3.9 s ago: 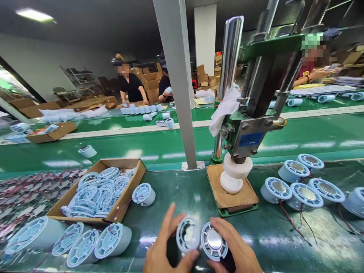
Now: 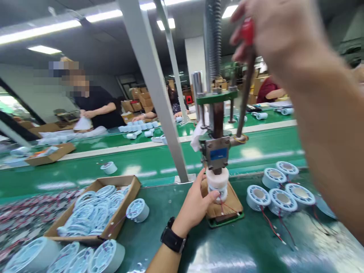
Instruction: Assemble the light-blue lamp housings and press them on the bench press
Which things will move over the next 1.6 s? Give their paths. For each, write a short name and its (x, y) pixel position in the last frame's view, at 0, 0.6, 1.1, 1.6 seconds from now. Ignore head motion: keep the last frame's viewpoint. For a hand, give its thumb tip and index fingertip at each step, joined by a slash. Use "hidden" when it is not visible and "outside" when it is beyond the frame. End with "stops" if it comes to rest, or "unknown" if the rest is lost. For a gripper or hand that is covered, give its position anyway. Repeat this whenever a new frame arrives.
light-blue lamp housing with wires: (218, 190) (215, 198) (215, 198) (234, 180)
light-blue lamp housing with wires: (137, 210) (158, 211) (174, 212) (178, 210)
left hand: (214, 189)/(207, 171) (160, 216)/(169, 199) (168, 215)/(173, 200) (168, 220)/(171, 221)

